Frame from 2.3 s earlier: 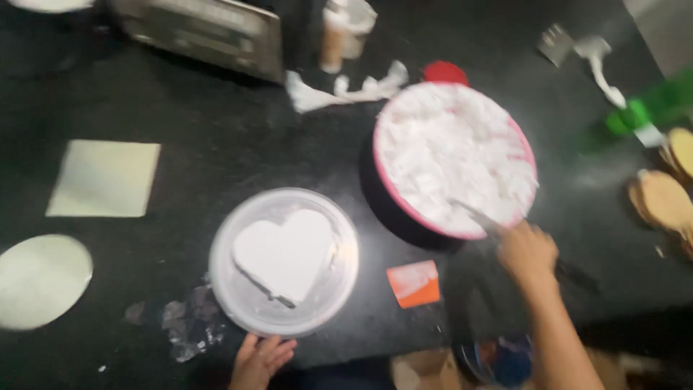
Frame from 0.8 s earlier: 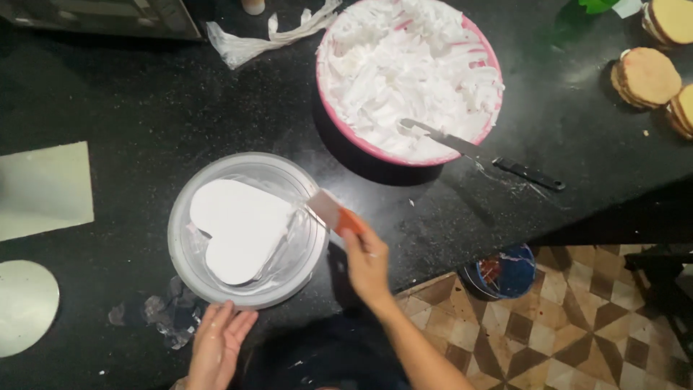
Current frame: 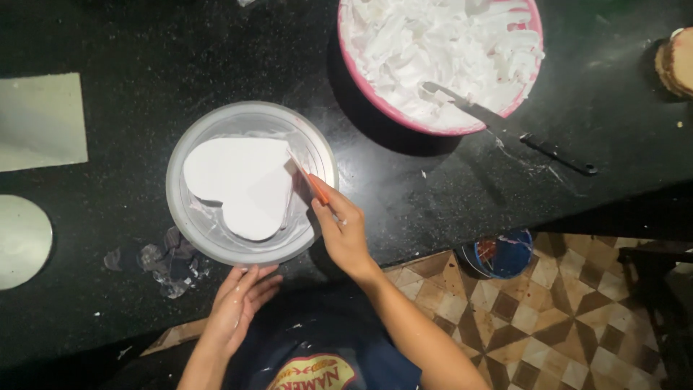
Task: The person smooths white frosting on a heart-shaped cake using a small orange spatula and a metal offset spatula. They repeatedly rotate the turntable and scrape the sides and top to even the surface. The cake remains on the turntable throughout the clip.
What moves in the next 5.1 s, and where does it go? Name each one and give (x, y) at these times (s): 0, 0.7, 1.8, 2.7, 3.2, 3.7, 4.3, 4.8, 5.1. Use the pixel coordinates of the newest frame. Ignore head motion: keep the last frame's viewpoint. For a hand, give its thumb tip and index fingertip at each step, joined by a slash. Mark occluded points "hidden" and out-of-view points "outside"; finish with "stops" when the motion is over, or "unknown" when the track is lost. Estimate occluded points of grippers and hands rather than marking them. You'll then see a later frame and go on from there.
round white cake turntable: (251, 183) (249, 183) (200, 170) (207, 182) (207, 182) (207, 182) (207, 182) (192, 189) (180, 189)
white heart-shaped cake: (243, 184) (241, 183) (201, 166) (211, 175) (211, 175) (211, 175) (211, 175) (192, 185) (180, 187)
orange plastic scraper: (309, 180) (311, 230) (355, 193) (339, 201) stops
metal spatula with black handle: (509, 129) (509, 129) (509, 129) (489, 139) (503, 205) (13, 328) (278, 237) (303, 195) (293, 203)
dark grey wiping cloth: (162, 262) (162, 262) (162, 262) (132, 235) (140, 251) (117, 258) (72, 271) (36, 280) (36, 280)
left hand: (251, 267)/(258, 262) (243, 264)/(248, 259) (188, 251)/(200, 243) (149, 256)/(124, 229) (129, 271)/(121, 275) unknown
right hand: (316, 201)/(313, 176) (321, 248)/(314, 227) (405, 190)/(417, 174) (499, 165)/(489, 173) (463, 270)/(467, 253) (112, 334)/(114, 330) (326, 286)/(312, 250) (319, 244)/(312, 216) (312, 251)/(304, 224)

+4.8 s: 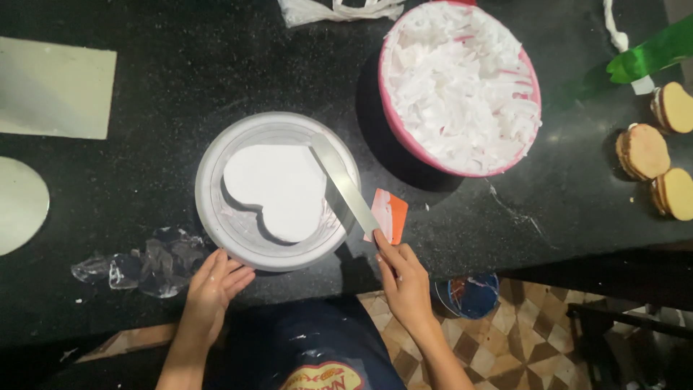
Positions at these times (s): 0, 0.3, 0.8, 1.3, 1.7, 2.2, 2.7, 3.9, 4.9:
round white cake turntable: (278, 191) (281, 189) (284, 196) (284, 196) (284, 196) (276, 214) (265, 212) (309, 221) (347, 185)
white heart-shaped cake: (278, 187) (281, 187) (286, 192) (286, 192) (286, 192) (280, 206) (273, 206) (310, 221) (345, 196)
metal spatula with black handle: (363, 211) (354, 217) (270, 282) (171, 283) (262, 323) (416, 258) (403, 264) (374, 239) (364, 230)
dark grey wiping cloth: (149, 263) (149, 263) (149, 263) (163, 274) (100, 241) (114, 237) stops
left hand: (219, 253)/(236, 246) (224, 253)/(243, 246) (192, 259)/(166, 238) (165, 303)/(161, 290) (72, 268)/(71, 251) (244, 276)/(248, 260) (237, 269)/(239, 255) (280, 139)/(273, 139) (312, 156)/(289, 148)
right hand: (380, 259)/(377, 232) (373, 265)/(370, 238) (317, 326)/(305, 295) (218, 303)/(205, 282) (338, 348)/(326, 325) (411, 293)/(416, 271) (396, 293)/(403, 276) (383, 274)/(384, 243) (376, 258)/(372, 230)

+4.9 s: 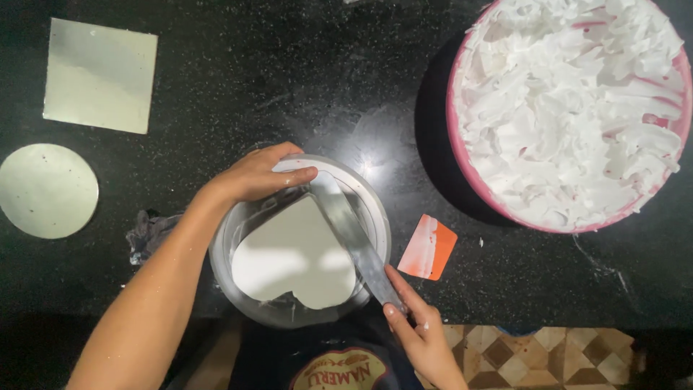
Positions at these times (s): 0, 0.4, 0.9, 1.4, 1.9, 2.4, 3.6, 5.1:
round white cake turntable: (300, 241) (303, 238) (306, 239) (308, 239) (308, 238) (307, 240) (313, 240) (234, 243)
white heart-shaped cake: (295, 256) (297, 252) (301, 254) (303, 254) (303, 254) (302, 256) (306, 254) (241, 240)
metal spatula with black handle: (374, 271) (373, 266) (377, 266) (380, 266) (378, 264) (376, 264) (391, 255) (440, 243)
left hand: (315, 175)/(302, 159) (312, 175)/(305, 161) (313, 178)/(305, 159) (314, 179)/(307, 160) (316, 179)/(309, 162) (318, 181)/(309, 166) (320, 172)/(308, 168) (183, 221)/(188, 210)
right hand: (386, 309)/(389, 270) (386, 306)/(389, 267) (389, 307)/(391, 269) (391, 308)/(392, 269) (388, 308)/(390, 270) (387, 307)/(390, 270) (396, 297)/(399, 264) (428, 247)/(462, 237)

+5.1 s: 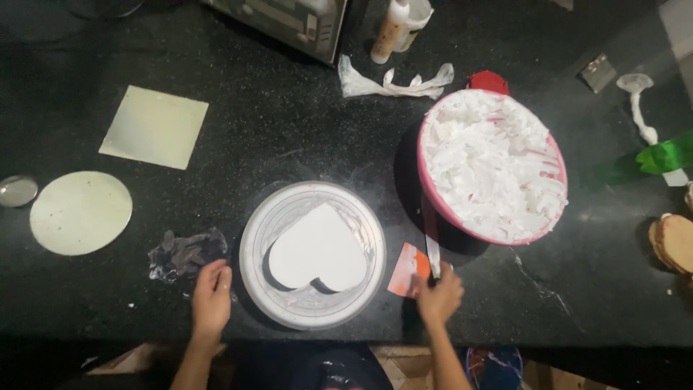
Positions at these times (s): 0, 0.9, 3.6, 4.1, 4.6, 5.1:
round white cake turntable: (312, 255) (312, 255) (305, 248) (351, 246) (368, 240) (373, 239)
white heart-shaped cake: (317, 251) (317, 251) (308, 242) (347, 246) (364, 240) (369, 239)
orange plastic scraper: (409, 271) (391, 304) (437, 354) (409, 233) (395, 235) (382, 244)
metal spatula with black handle: (433, 251) (446, 239) stops
dark grey wiping cloth: (187, 256) (178, 276) (216, 310) stops
left hand: (230, 268)/(230, 261) (200, 296)/(176, 275) (245, 303)/(255, 290) (250, 315)/(260, 303) (263, 317)/(270, 310) (270, 322)/(277, 314)
right hand: (418, 277)/(441, 266) (390, 323)/(416, 279) (451, 365)/(430, 339) (404, 256)/(400, 248) (392, 255)/(391, 238) (383, 265)/(380, 249)

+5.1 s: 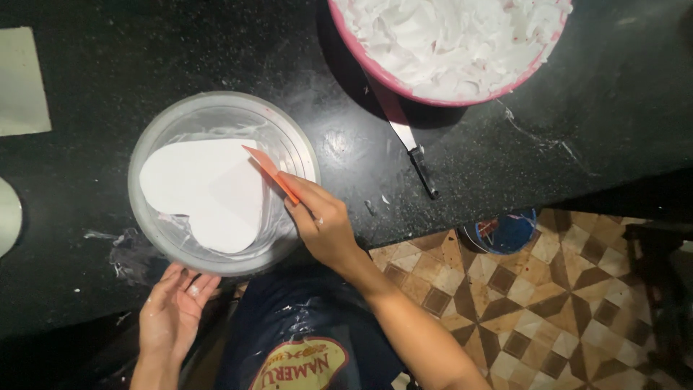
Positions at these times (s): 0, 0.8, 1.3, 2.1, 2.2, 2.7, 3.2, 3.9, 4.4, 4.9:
round white cake turntable: (224, 184) (219, 179) (211, 178) (220, 179) (220, 180) (224, 183) (229, 185) (225, 182) (217, 181) (227, 182)
white heart-shaped cake: (209, 190) (204, 184) (197, 182) (208, 183) (207, 185) (214, 184) (221, 186) (215, 184) (205, 180) (214, 179)
orange plastic scraper: (272, 174) (277, 208) (284, 212) (285, 204) (284, 204) (274, 212) (273, 216) (274, 220) (288, 210) (297, 203)
left hand: (175, 273)/(186, 261) (197, 277)/(208, 262) (198, 281)/(201, 259) (200, 278)/(203, 259) (195, 276)/(198, 255) (197, 272)/(202, 269) (188, 268)/(197, 264) (199, 274)/(204, 266) (210, 277)/(212, 269) (205, 265)/(217, 262)
right hand: (290, 197)/(284, 176) (294, 232)/(288, 206) (300, 236)/(294, 209) (295, 235)/(295, 205) (292, 236)/(292, 206) (284, 242)/(281, 213) (294, 235)/(286, 213) (299, 238)/(287, 218) (305, 228)/(296, 206) (308, 222)/(301, 199)

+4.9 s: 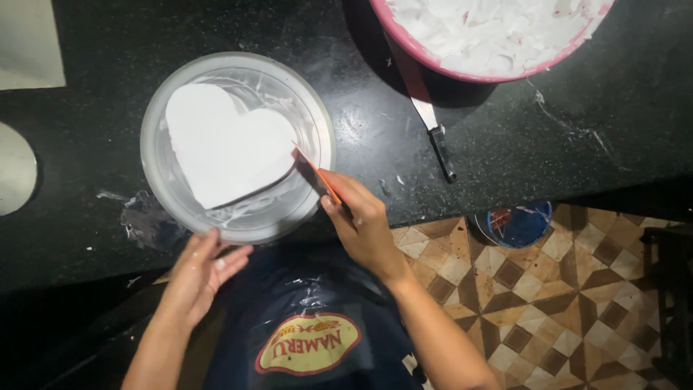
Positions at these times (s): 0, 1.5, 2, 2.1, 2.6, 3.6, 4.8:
round white cake turntable: (238, 148) (233, 143) (234, 143) (236, 144) (237, 145) (83, 133) outside
white heart-shaped cake: (225, 144) (218, 138) (217, 138) (221, 141) (220, 146) (105, 126) outside
orange plastic scraper: (316, 175) (285, 214) (295, 209) (300, 204) (294, 195) (465, 156) (387, 179)
metal spatula with black handle: (427, 113) (427, 113) (427, 113) (427, 113) (427, 113) (427, 113) (53, 201)
dark grey wiping cloth: (149, 222) (149, 222) (149, 222) (149, 222) (149, 222) (149, 222) (32, 217)
left hand: (212, 233)/(224, 231) (211, 229)/(223, 232) (238, 236)/(249, 235) (249, 240)/(264, 236) (218, 227)/(237, 224) (194, 212)/(214, 199) (93, 250)/(97, 223)
right hand: (326, 197)/(321, 172) (309, 240)/(303, 210) (311, 235)/(308, 205) (314, 231)/(312, 201) (309, 221)/(307, 193) (471, 169)/(477, 155) (114, 259)/(130, 239)

